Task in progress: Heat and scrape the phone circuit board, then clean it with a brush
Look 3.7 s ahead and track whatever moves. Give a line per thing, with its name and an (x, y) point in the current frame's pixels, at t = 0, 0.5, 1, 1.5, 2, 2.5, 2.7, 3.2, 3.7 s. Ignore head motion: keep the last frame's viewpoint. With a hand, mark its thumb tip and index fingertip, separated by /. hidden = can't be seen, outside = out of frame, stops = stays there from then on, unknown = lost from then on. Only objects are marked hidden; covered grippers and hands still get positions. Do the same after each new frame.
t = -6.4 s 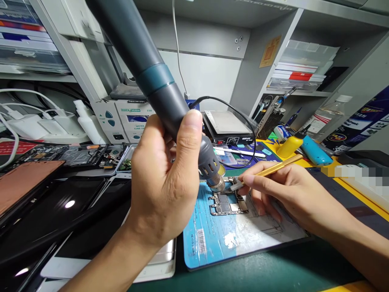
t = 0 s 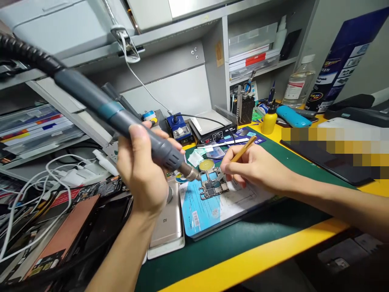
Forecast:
dark grey hot air gun: (125, 122) (169, 105) (176, 141) (182, 148) (182, 146) (184, 151) (182, 146) (184, 148) (181, 140)
left hand: (140, 123)/(158, 127) (167, 107)/(198, 125) (139, 125)/(190, 133) (152, 129)/(191, 133) (154, 120)/(186, 132) (144, 140)/(190, 133) (144, 124)/(187, 130) (142, 117)/(189, 135) (141, 116)/(181, 133)
right hand: (224, 172)/(229, 175) (224, 169)/(232, 175) (224, 168)/(232, 179) (225, 167)/(231, 179) (224, 167)/(231, 179) (221, 168)/(231, 180) (221, 169)/(228, 181) (223, 169)/(237, 184) (221, 168)/(228, 180)

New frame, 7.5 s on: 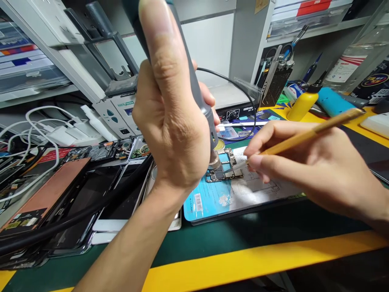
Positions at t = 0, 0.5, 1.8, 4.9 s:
gold-handled scraper knife: (289, 144) (284, 198) (271, 213) (270, 209)
right hand: (245, 160)/(252, 163) (253, 193)/(247, 197) (247, 204)/(243, 212) (255, 194)/(250, 204)

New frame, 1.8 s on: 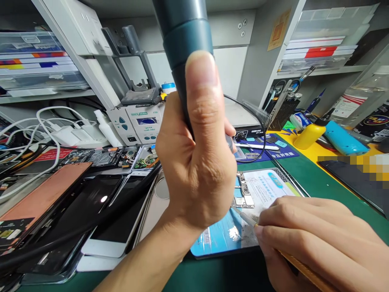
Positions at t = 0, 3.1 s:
right hand: (262, 242)/(259, 251) (273, 233)/(270, 247)

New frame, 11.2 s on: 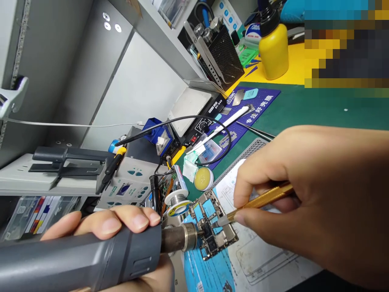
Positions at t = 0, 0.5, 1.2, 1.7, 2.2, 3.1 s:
dark grey hot air gun: hidden hidden hidden outside (132, 240) (132, 242)
gold-handled scraper knife: hidden hidden (251, 211) (238, 224) (239, 229) (238, 224)

